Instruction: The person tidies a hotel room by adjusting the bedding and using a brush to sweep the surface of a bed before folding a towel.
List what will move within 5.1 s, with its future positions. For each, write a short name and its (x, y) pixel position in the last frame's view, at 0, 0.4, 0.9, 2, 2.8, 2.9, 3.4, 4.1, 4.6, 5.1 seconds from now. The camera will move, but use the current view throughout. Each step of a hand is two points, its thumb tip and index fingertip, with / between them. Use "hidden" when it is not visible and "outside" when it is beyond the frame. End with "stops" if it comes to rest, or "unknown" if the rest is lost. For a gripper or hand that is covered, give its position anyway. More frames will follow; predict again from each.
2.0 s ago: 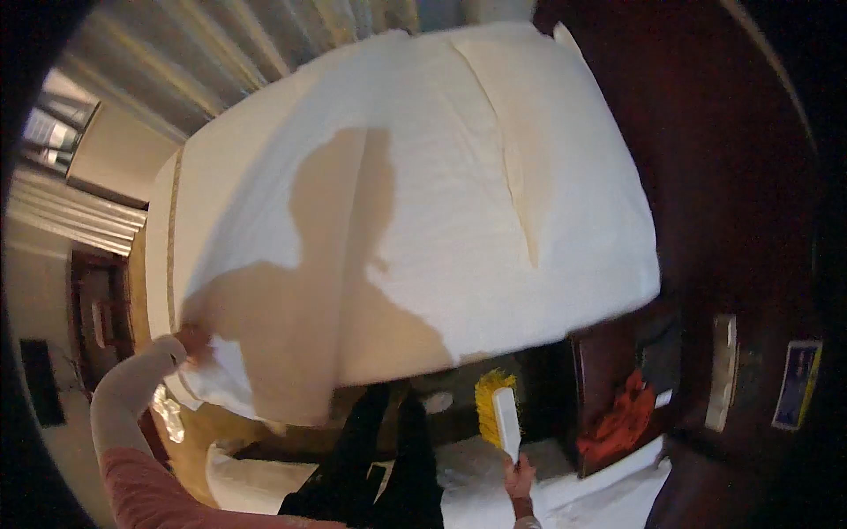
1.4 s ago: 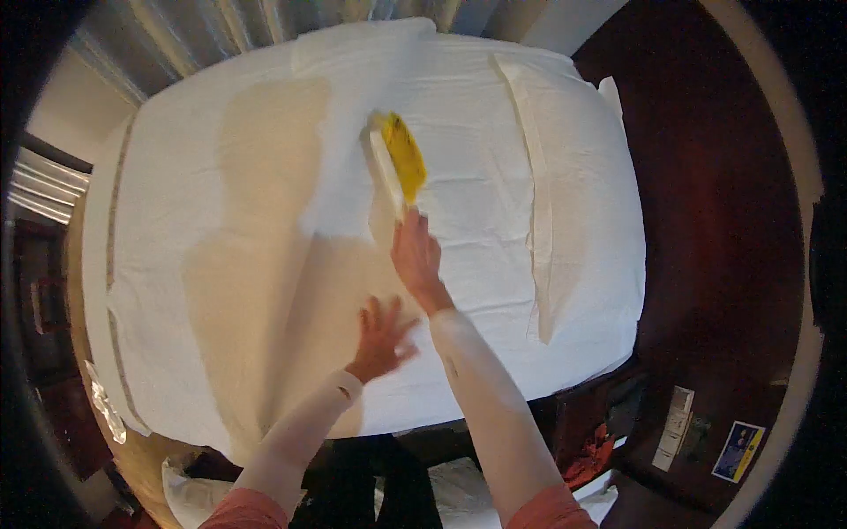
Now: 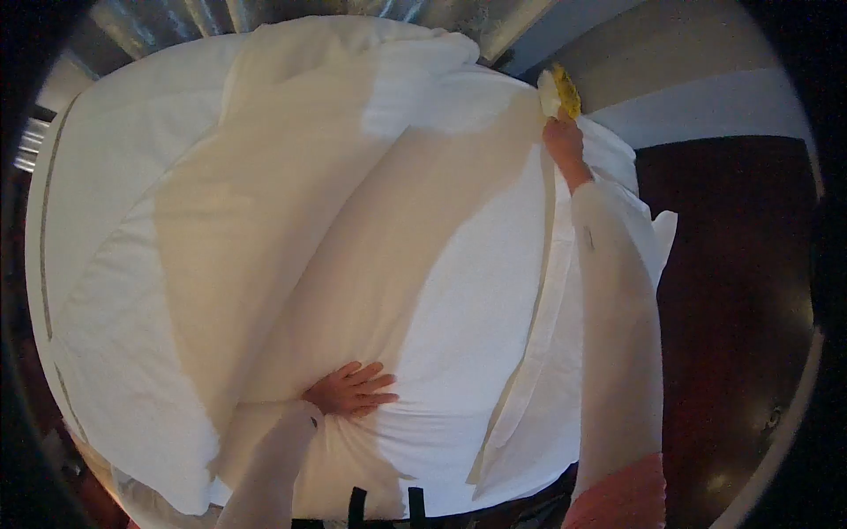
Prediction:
white hand brush with yellow bristles: (556, 97) (384, 339) (509, 204) (449, 388) (368, 419) (402, 379) (371, 473) (477, 522) (465, 512) (461, 467)
white duvet with patterned band: (185, 245) (185, 245) (185, 245) (185, 325) (122, 507) (115, 500) (193, 505) outside (255, 485) (247, 439)
left hand: (376, 405)/(398, 396) (372, 411)/(392, 401) (371, 418)/(390, 411) (77, 327)/(64, 310) (196, 528)/(177, 505) (231, 514)/(216, 493) (334, 508)/(350, 493) outside (302, 521)/(285, 512) (288, 504)/(280, 503)
right hand: (541, 132)/(545, 116) (431, 388)/(433, 362) (437, 318)/(462, 295) (409, 468)/(431, 463) (400, 495)/(404, 481) (409, 449)/(418, 438) (418, 511)/(418, 498) outside outside (440, 510)/(446, 500)

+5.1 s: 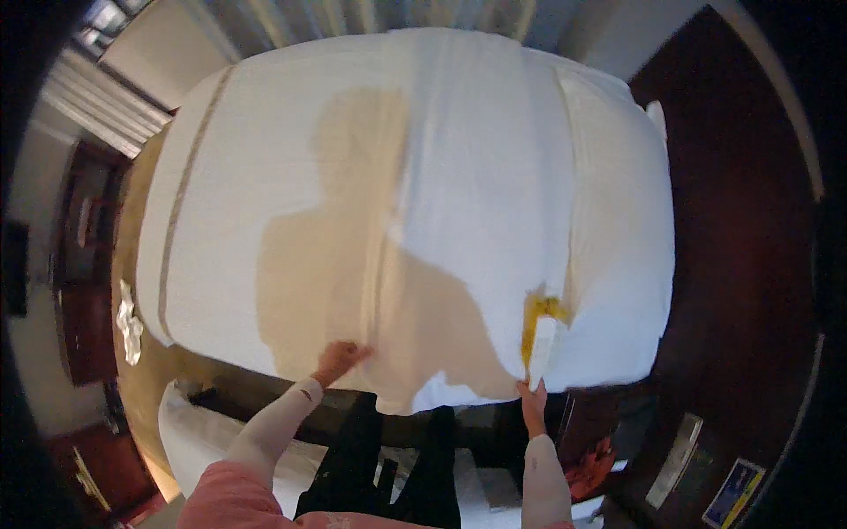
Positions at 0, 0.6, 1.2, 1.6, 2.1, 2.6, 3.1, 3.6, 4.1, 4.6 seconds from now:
white hand brush with yellow bristles: (541, 340) (525, 370) (511, 458) (523, 498) (557, 528) (612, 506) stops
red towel: (590, 469) (590, 469) (590, 469) (590, 469) (584, 472) (543, 447) outside outside outside hidden
white duvet with patterned band: (355, 218) (410, 232) (473, 285) (152, 525) stops
left hand: (363, 347)/(353, 355) (401, 357)/(404, 358) (560, 337)/(554, 333) (576, 343)/(571, 344) (563, 492)/(581, 492) (579, 455)/(570, 448) outside outside outside unknown
right hand: (522, 381)/(528, 372) (515, 404)/(518, 402) (484, 489)/(492, 484) (485, 513)/(491, 508) (522, 528)/(520, 526) (572, 505)/(569, 502) outside outside unknown

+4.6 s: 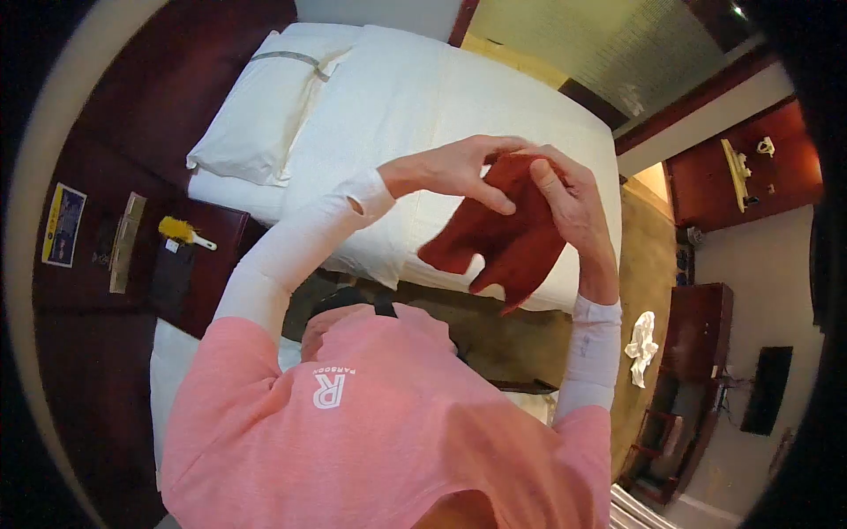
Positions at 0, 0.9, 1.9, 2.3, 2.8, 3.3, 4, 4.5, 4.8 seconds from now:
red towel: (506, 235) (503, 190) (488, 182) (504, 172) (453, 204) (375, 102) (355, 173) (359, 197) (362, 161)
left hand: (511, 212)/(539, 152) (428, 138)/(433, 135) (431, 82)/(440, 93) (413, 78)/(419, 79) (364, 137)/(370, 117) (264, 83)/(266, 78) (300, 158)/(294, 146) (325, 180)/(323, 172) (326, 148)/(338, 143)
right hand: (540, 159)/(524, 159) (628, 171)/(620, 161) (624, 184)/(621, 185) (614, 189)/(606, 186) (585, 190)/(578, 185) (497, 100)/(491, 95) (409, 157)/(410, 154) (388, 189)/(387, 179) (402, 140)/(397, 138)

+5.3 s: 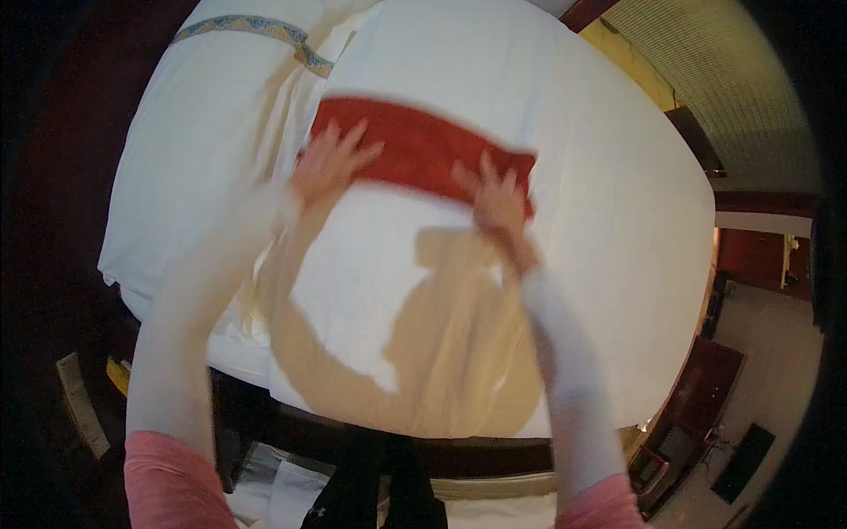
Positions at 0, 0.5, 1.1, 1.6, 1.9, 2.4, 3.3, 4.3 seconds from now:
red towel: (421, 149) (396, 446) (462, 404) (414, 323) (354, 279) (386, 482) (351, 498) (329, 495)
plain white duvet: (496, 218) (496, 218) (496, 218) (496, 218) (496, 218) (496, 218) (496, 218) (414, 347)
left hand: (345, 177)/(375, 150) (310, 422)/(327, 416) (433, 411)/(443, 397) (318, 332)/(372, 310) (287, 320)/(316, 292) (303, 488)/(326, 476) (320, 506)/(319, 494) (314, 403)/(309, 384)
right hand: (479, 201)/(459, 173) (486, 444)/(480, 424) (509, 428)/(493, 407) (524, 354)/(511, 332) (422, 301)/(397, 274) (471, 470)/(458, 458) (374, 501)/(368, 482) (352, 516)/(325, 492)

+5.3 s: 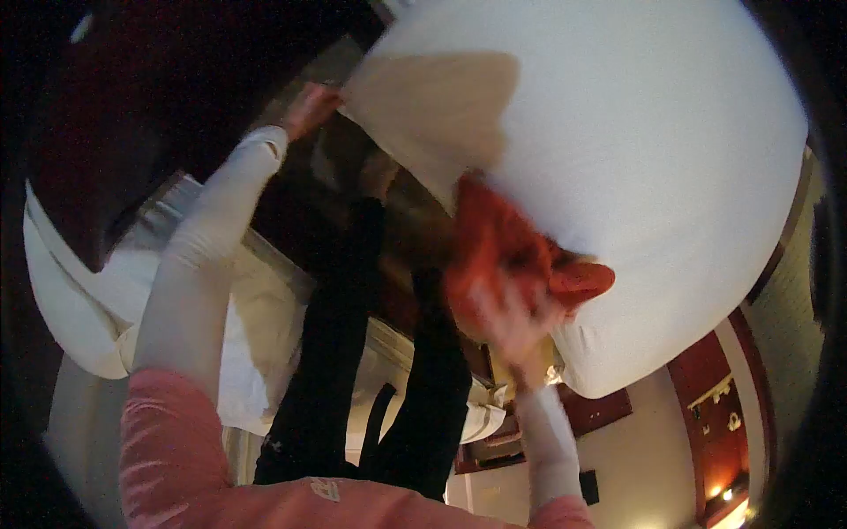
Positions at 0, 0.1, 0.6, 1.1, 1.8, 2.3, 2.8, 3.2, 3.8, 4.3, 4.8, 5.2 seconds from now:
red towel: (510, 258) (508, 238) (484, 310) (491, 276) (534, 328) (566, 369) (527, 374) (577, 373) (571, 407) (554, 366) (588, 372) (594, 394)
plain white duvet: (602, 159) (602, 167) (653, 288) stops
left hand: (337, 106)/(339, 97) (339, 102)/(341, 93) (361, 148)/(351, 131) (537, 204)/(538, 200) (518, 272)/(521, 253) (550, 325)/(561, 322) (556, 359)/(558, 348) (581, 377)/(589, 380) (577, 375)/(585, 376) (589, 390)/(594, 387) (599, 396)/(607, 395) (595, 393)/(603, 389)
right hand: (483, 309)/(476, 283) (495, 276)/(490, 250) (476, 334)/(470, 320) (507, 271)/(509, 262) (540, 313)/(549, 304) (562, 380)/(569, 373) (529, 381)/(533, 375) (581, 370)/(578, 373) (573, 403)/(571, 411) (553, 367)/(552, 369) (585, 370)/(587, 377) (590, 392)/(596, 395)

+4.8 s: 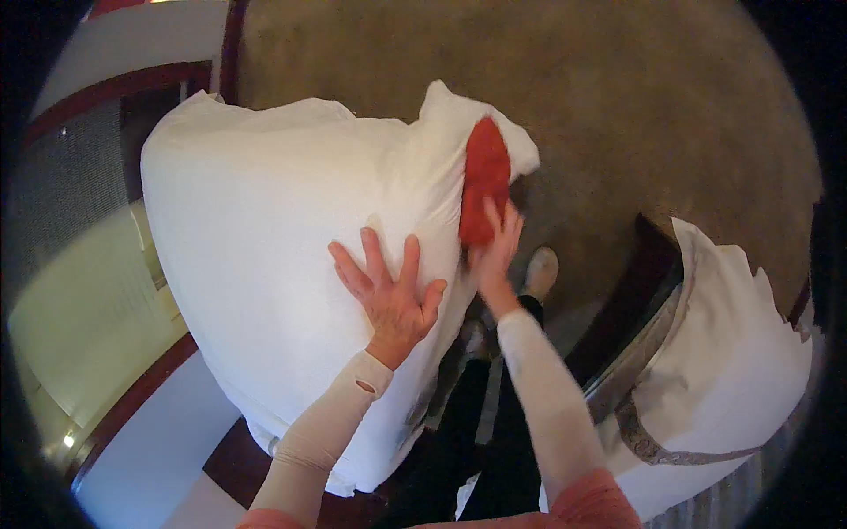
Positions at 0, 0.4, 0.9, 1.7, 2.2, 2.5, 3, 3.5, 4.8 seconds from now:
red towel: (484, 180) (511, 59) (454, 140) (703, 395) (594, 356) (518, 428) (692, 494) (536, 512) outside
left hand: (436, 275)/(412, 235) (447, 283)/(423, 253) (447, 291)/(427, 255) unknown
right hand: (480, 223)/(488, 189) (518, 101)/(506, 56) (494, 164)/(465, 145) (669, 421)/(681, 401) (589, 375)/(594, 350) (530, 456)/(547, 433) (689, 493)/(701, 490) (537, 510)/(553, 500) outside

